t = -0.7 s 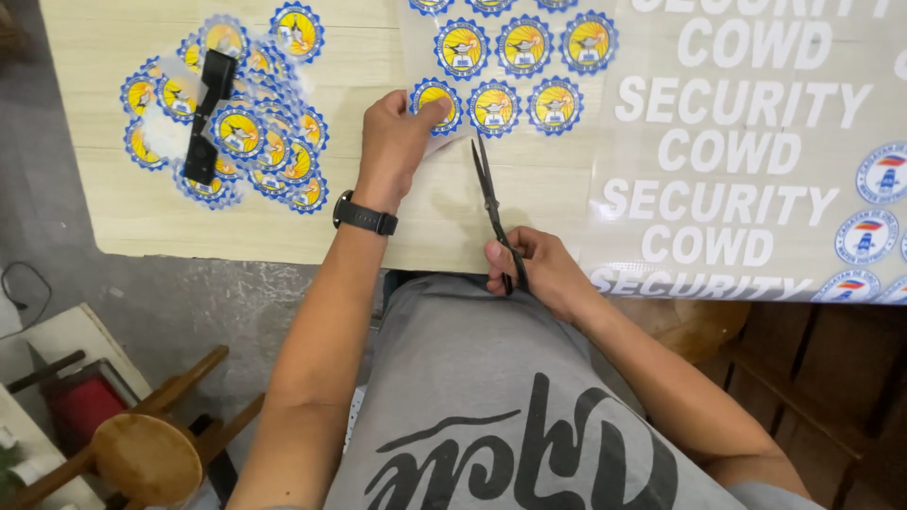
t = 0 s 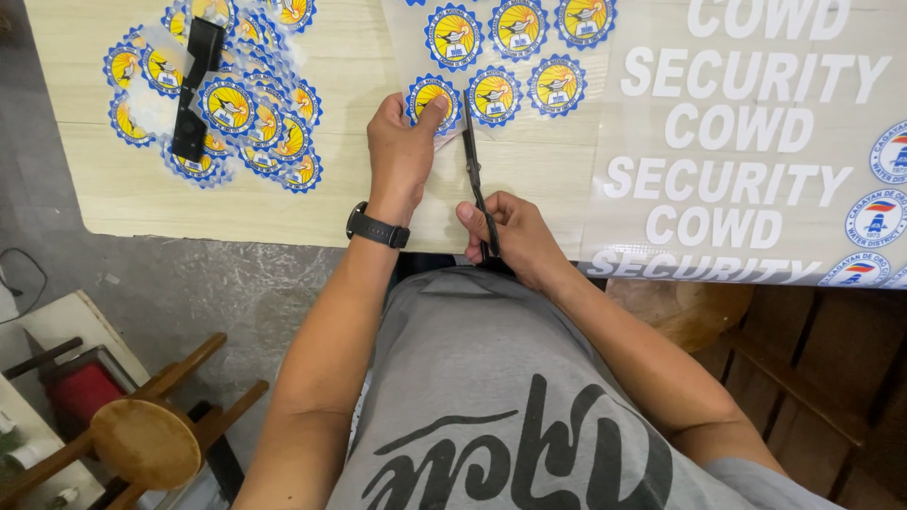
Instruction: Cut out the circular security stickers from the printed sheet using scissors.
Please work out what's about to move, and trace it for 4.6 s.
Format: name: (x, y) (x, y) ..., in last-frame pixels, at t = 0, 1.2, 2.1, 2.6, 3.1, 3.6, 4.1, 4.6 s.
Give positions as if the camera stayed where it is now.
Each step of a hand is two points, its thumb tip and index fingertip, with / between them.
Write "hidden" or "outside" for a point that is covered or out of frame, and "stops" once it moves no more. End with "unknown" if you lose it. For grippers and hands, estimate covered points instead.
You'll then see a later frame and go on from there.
black scissors: (475, 173) (473, 161) (501, 163) (495, 144) (490, 134) (487, 133) (474, 121) (464, 119)
round blue and yellow sticker: (432, 105) (430, 107) (413, 113) (419, 123) (416, 128) (426, 141) (416, 145) (405, 153)
clear sheet of round blue and yellow stickers: (517, 31) (515, 23) (496, 42) (499, 60) (492, 65) (501, 78) (477, 81) (460, 87)
left hand: (442, 98)/(431, 103) (440, 100)/(433, 103) (423, 107)/(414, 94) (431, 117)/(419, 102) (428, 120)/(418, 103) (439, 137)/(422, 117) (431, 133)/(420, 119) (403, 133)/(374, 163)
right hand: (459, 207)/(484, 225) (458, 198)/(483, 218) (514, 193)/(547, 204) (505, 179)/(532, 182) (504, 172)/(532, 170) (511, 176)/(533, 169) (502, 151)/(522, 147) (505, 147)/(524, 124)

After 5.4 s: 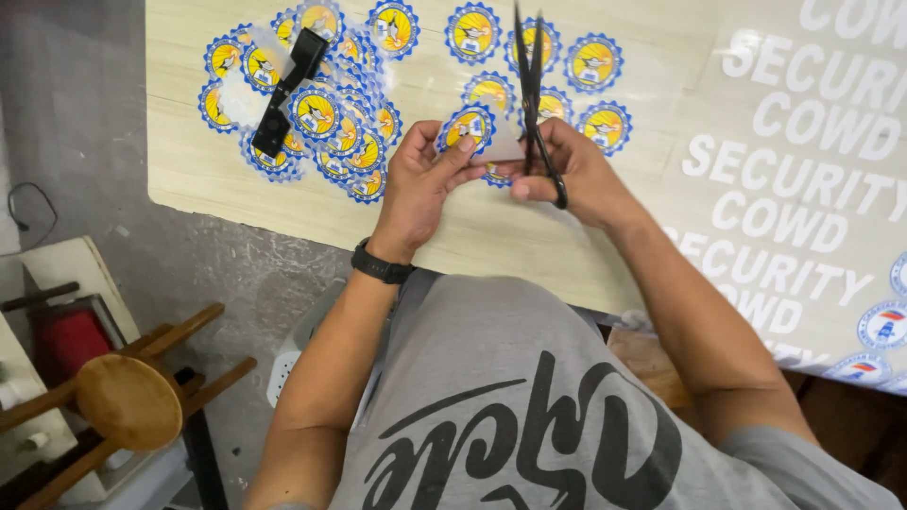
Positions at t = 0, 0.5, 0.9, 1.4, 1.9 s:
black scissors: (531, 111) (563, 140) (553, 167) (565, 157) (658, 102)
round blue and yellow sticker: (466, 133) (469, 98) (490, 116) (491, 146) (316, 117)
left hand: (470, 138)/(456, 128) (491, 107)/(472, 133) (510, 126)/(511, 135) (509, 161)/(504, 172) (342, 135)/(266, 66)
right hand: (509, 196)/(525, 151) (539, 210)/(577, 196) (538, 237)/(570, 218) (537, 214)/(579, 214) (610, 164)/(648, 170)

